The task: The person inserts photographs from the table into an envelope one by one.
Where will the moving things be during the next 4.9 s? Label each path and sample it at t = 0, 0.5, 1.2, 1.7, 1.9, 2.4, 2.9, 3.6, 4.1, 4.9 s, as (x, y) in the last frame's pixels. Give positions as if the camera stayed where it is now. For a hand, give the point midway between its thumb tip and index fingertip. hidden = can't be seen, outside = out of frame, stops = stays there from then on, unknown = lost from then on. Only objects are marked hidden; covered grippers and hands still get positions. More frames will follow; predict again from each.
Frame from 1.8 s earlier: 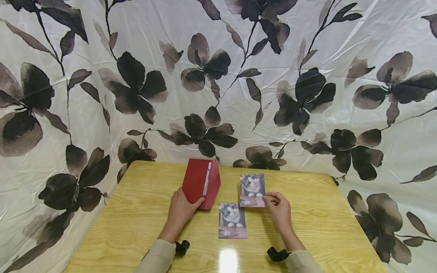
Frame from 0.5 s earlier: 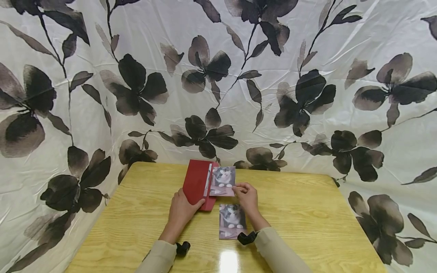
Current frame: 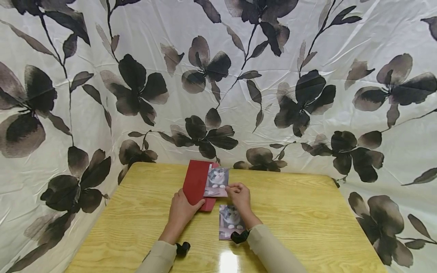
cat photograph: (216, 182) (213, 180) (211, 180) (209, 180) (208, 179) (208, 179) (208, 180) hidden hidden hidden
right hand: (221, 186) (215, 185) (207, 185) (203, 185) (202, 185) (201, 186) (203, 186) (216, 184) (224, 190) (237, 210)

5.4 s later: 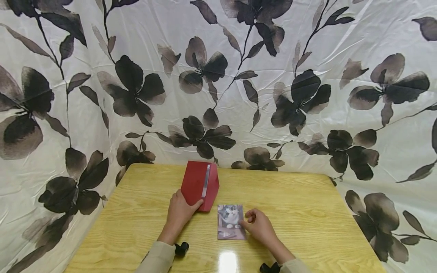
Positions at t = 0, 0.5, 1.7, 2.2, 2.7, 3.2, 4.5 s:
cat photograph: (231, 222) (231, 222) (230, 222) (229, 222) (228, 223) (236, 210) (230, 181)
right hand: (236, 218) (233, 223) (232, 225) (231, 223) (232, 220) (239, 209) (232, 185)

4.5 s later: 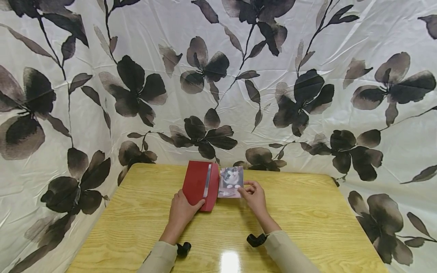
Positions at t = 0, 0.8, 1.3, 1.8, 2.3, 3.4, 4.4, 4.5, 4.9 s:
cat photograph: (231, 182) (219, 180) (216, 181) (214, 182) (212, 182) (209, 180) (209, 181) (209, 181) hidden
right hand: (234, 185) (223, 183) (218, 184) (215, 184) (211, 185) (204, 185) (202, 187) (202, 187) (210, 186)

